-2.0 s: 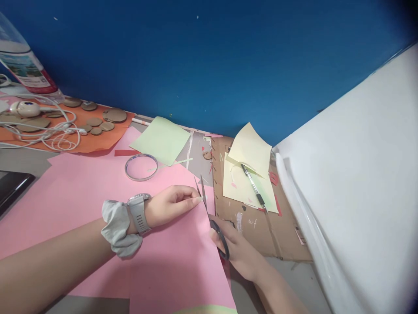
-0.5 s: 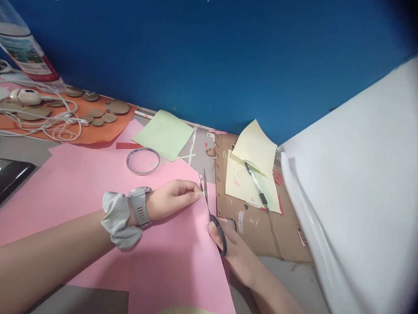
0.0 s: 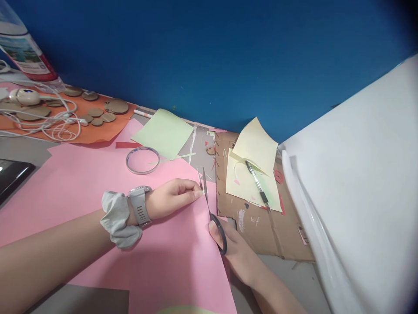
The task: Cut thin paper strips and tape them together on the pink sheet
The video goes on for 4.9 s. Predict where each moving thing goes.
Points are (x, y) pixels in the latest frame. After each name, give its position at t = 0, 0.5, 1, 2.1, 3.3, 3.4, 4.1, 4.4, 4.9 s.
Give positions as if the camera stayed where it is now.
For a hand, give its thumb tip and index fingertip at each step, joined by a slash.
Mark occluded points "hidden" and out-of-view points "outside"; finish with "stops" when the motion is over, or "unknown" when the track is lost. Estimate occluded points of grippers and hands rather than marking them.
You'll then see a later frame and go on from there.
black-handled scissors: (210, 214) (214, 210) (245, 189) (231, 181) (233, 182) (233, 182) (242, 193) stops
pink sheet with green strip: (178, 255) (180, 254) (179, 249) (168, 260) (168, 258) (168, 258) (170, 256) (172, 254) (173, 253)
left hand: (202, 192)/(195, 203) (203, 192)/(197, 203) (206, 201)/(202, 205) (204, 222)/(200, 221) (204, 220)/(200, 221) (204, 220)/(200, 221) (205, 218)/(202, 218) (206, 216)/(203, 219) (207, 215)/(206, 217)
right hand: (207, 219)/(198, 228) (214, 213)/(203, 226) (241, 196)/(235, 200) (238, 181)/(227, 179) (237, 179)/(237, 184) (237, 179)/(236, 184) (285, 189)/(281, 192) (288, 190)/(284, 192) (289, 188)/(287, 184)

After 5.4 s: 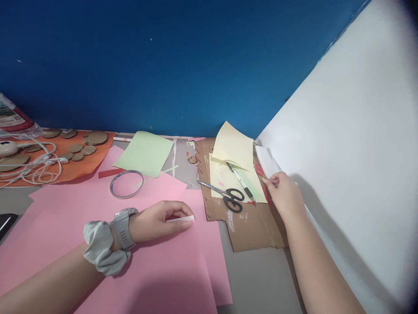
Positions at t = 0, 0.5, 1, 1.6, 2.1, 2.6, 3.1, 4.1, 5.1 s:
pink sheet with green strip: (163, 269) (160, 270) (174, 248) (178, 249) (206, 240) (206, 246) (174, 248) (166, 241) (160, 244)
light green paper sheet: (145, 153) (145, 153) (145, 153) (145, 153) (145, 153) (145, 153) (145, 153) (145, 139) (169, 186)
left hand: (191, 221)/(192, 223) (195, 232)/(190, 227) (176, 188)/(172, 202) (178, 193)/(167, 207) (183, 208)/(166, 218) (179, 208)/(164, 218) (134, 163)/(128, 174) (121, 154)/(121, 152) (144, 166)/(145, 167)
right hand: (266, 178)/(268, 180) (265, 178)/(268, 168) (182, 207)/(190, 215) (188, 209)/(200, 212) unknown

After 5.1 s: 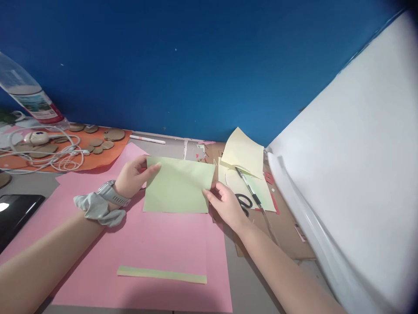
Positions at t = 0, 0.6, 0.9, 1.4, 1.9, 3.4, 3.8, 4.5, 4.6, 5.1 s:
light green paper sheet: (179, 185) (177, 186) (178, 187) (177, 187) (177, 186) (177, 191) (175, 191) (177, 203) (176, 207) (185, 185)
right hand: (205, 189)/(209, 196) (203, 192)/(210, 200) (203, 192)/(207, 199) (206, 187)/(218, 198) (206, 187)/(214, 198) (200, 193)/(208, 202) (197, 194)/(202, 200) (208, 184)/(208, 189) (207, 186)/(207, 189) (214, 180)/(215, 185)

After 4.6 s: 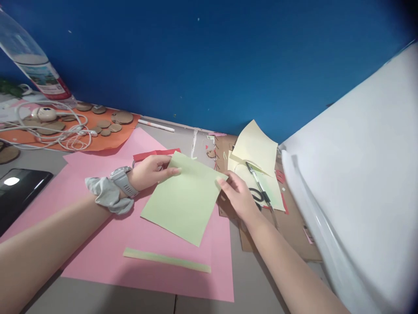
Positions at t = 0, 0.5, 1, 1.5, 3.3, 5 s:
light green paper sheet: (185, 197) (195, 175) (188, 184) (187, 181) (189, 179) (207, 155)
left hand: (182, 169)/(170, 174) (177, 161)/(177, 159) (177, 164)/(174, 146) (178, 163)/(178, 159) unknown
right hand: (218, 179)/(216, 182) (226, 173)/(226, 178) (216, 181)/(218, 186) (210, 186)/(217, 191) (220, 176)/(225, 187) (236, 169)/(230, 173)

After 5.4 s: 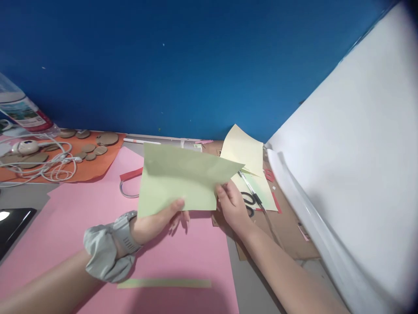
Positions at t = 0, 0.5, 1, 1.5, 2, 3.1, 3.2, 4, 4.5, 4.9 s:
black-handled scissors: (247, 201) (247, 201) (236, 200) (222, 176) (211, 188) (220, 190) (221, 189) (222, 187) stops
light green paper sheet: (184, 179) (182, 171) (181, 167) (172, 160) (158, 164) (170, 172) (170, 176) stops
left hand: (186, 201)/(185, 227) (185, 191)/(183, 214) (179, 184)/(188, 209) (184, 182)/(191, 201) (178, 181)/(187, 201) (187, 192)/(200, 219) (190, 193)/(201, 221) (194, 198)/(202, 226) stops
right hand: (219, 184)/(214, 186) (228, 181)/(220, 183) (254, 208)/(248, 202) (218, 187)/(221, 185) (217, 203)/(202, 202) (219, 192)/(216, 207) (222, 194)/(216, 208) (221, 188)/(219, 204) (219, 189)/(219, 203) (217, 189)/(218, 202)

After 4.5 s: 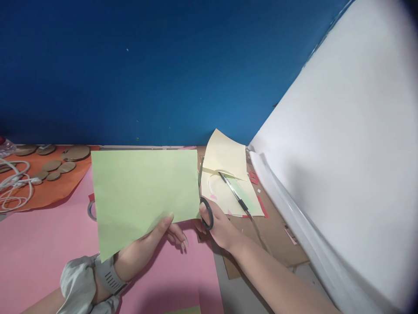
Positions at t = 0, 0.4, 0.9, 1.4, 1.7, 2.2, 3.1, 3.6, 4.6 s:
right hand: (199, 202)/(202, 216) (197, 202)/(201, 216) (197, 203)/(197, 217) (198, 206)/(200, 216) (199, 206)/(200, 216) (196, 204)/(195, 216) (196, 206)/(187, 215) (194, 204)/(192, 216) (195, 204)/(185, 211)

